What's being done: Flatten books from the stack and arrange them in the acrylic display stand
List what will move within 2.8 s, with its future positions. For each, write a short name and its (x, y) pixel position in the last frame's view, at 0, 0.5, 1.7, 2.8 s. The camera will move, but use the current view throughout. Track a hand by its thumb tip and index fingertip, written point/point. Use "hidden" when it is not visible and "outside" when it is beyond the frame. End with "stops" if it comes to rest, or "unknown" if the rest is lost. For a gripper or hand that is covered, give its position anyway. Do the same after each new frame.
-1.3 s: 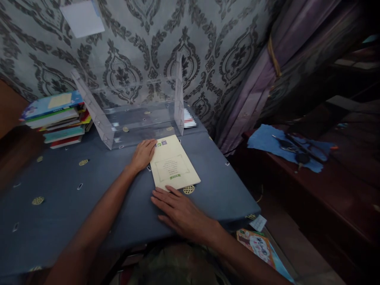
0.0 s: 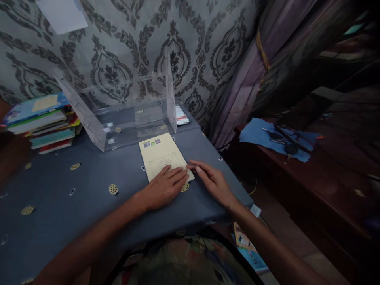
left hand: (182, 188)/(190, 178) (160, 192)/(170, 184) (146, 152)/(147, 145) (147, 150)/(147, 141)
right hand: (196, 168)/(187, 161) (186, 160)/(179, 156) (170, 144)/(164, 140) (170, 144)/(165, 137)

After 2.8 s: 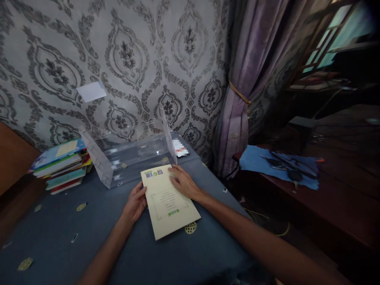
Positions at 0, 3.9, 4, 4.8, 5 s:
cream and green illustrated paperback book: (167, 199) (157, 202) (161, 201) (164, 201) (165, 203)

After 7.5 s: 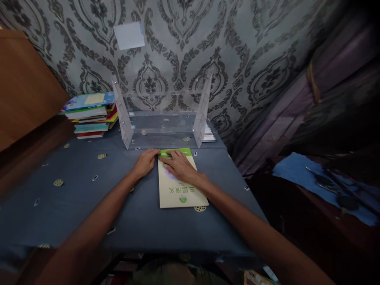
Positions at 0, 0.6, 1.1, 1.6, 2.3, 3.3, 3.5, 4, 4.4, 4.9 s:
left hand: (153, 156)/(161, 155) (154, 156)/(162, 155) (154, 156)/(162, 155) (155, 156)/(162, 155) (157, 158)/(163, 156) (157, 218)/(172, 207) (157, 218)/(171, 208) (157, 218)/(170, 209) (175, 221)/(187, 210) (198, 184)/(201, 175)
right hand: (164, 164)/(158, 158) (163, 171)/(155, 167) (163, 180)/(156, 176) (163, 194)/(156, 190) (164, 213)/(155, 206) (171, 221)/(162, 212) (177, 225)/(166, 216) (198, 225)/(186, 215) (211, 219)/(201, 205) (217, 216)/(210, 200)

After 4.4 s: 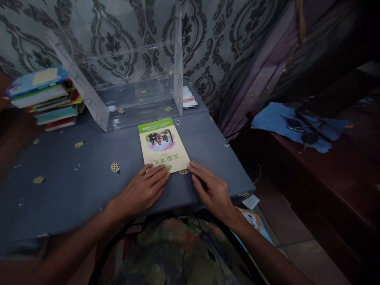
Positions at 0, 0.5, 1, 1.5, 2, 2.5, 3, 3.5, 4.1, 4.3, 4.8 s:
cream and green illustrated paperback book: (162, 146) (164, 148) (159, 163) (159, 162) (163, 150) (164, 145) (164, 147) (165, 146) (168, 147) stops
left hand: (163, 186)/(172, 175) (182, 151)/(185, 142) (156, 134)/(148, 137) (146, 136)/(143, 139) (144, 143)/(143, 138) (143, 133)/(144, 129) (143, 132)/(143, 126) (165, 135)/(161, 136) (178, 129)/(167, 136) (179, 127)/(167, 134) (173, 130)/(167, 134)
right hand: (194, 177)/(184, 167) (199, 173)/(192, 162) (197, 175)/(192, 175) (188, 180)/(182, 180) (181, 137)/(170, 124) (176, 127)/(170, 119) (182, 126)/(176, 121) (180, 126)/(177, 124) (181, 121)/(181, 122) (176, 128)/(175, 123) (173, 133)/(170, 126)

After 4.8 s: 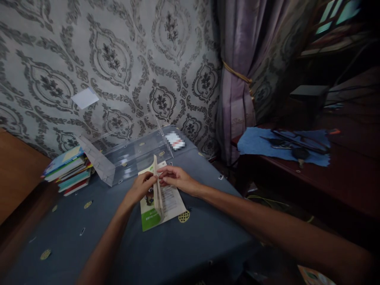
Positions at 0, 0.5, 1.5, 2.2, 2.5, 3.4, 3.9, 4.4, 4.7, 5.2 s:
cream and green illustrated paperback book: (160, 196) (141, 205) (140, 201) (140, 202) (140, 202) (143, 202) (143, 196) stops
left hand: (159, 177)/(158, 181) (152, 207)/(157, 201) (164, 182)/(161, 185) (164, 183)/(160, 185) (165, 184)/(160, 185) (142, 201)/(138, 192) (154, 220)/(153, 201) (153, 225)/(157, 213) stops
right hand: (160, 179)/(158, 173) (158, 191)/(159, 194) (169, 168)/(164, 165) (168, 167)/(162, 163) (167, 173)/(161, 169) (155, 181)/(152, 177) (153, 179)/(150, 171) (154, 182)/(151, 173) (153, 190)/(150, 179) (154, 218)/(147, 189)

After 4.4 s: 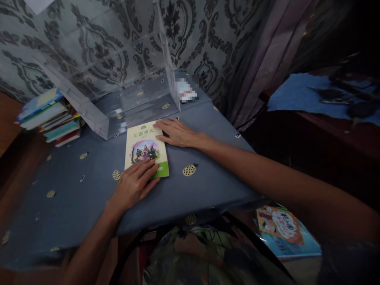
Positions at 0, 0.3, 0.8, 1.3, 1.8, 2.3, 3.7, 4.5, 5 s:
left hand: (157, 178)/(161, 167) (154, 177)/(161, 167) (155, 179)/(161, 168) (153, 177)/(159, 167) (141, 141)/(144, 132) (140, 136)/(144, 128) (135, 138)/(135, 131) (130, 135)/(130, 130) (134, 133)/(135, 133)
right hand: (157, 137)/(152, 127) (156, 145)/(151, 134) (158, 172)/(149, 144) (160, 178)/(150, 145) (162, 179)/(150, 146) (164, 169)/(152, 140) (156, 138)/(154, 125) stops

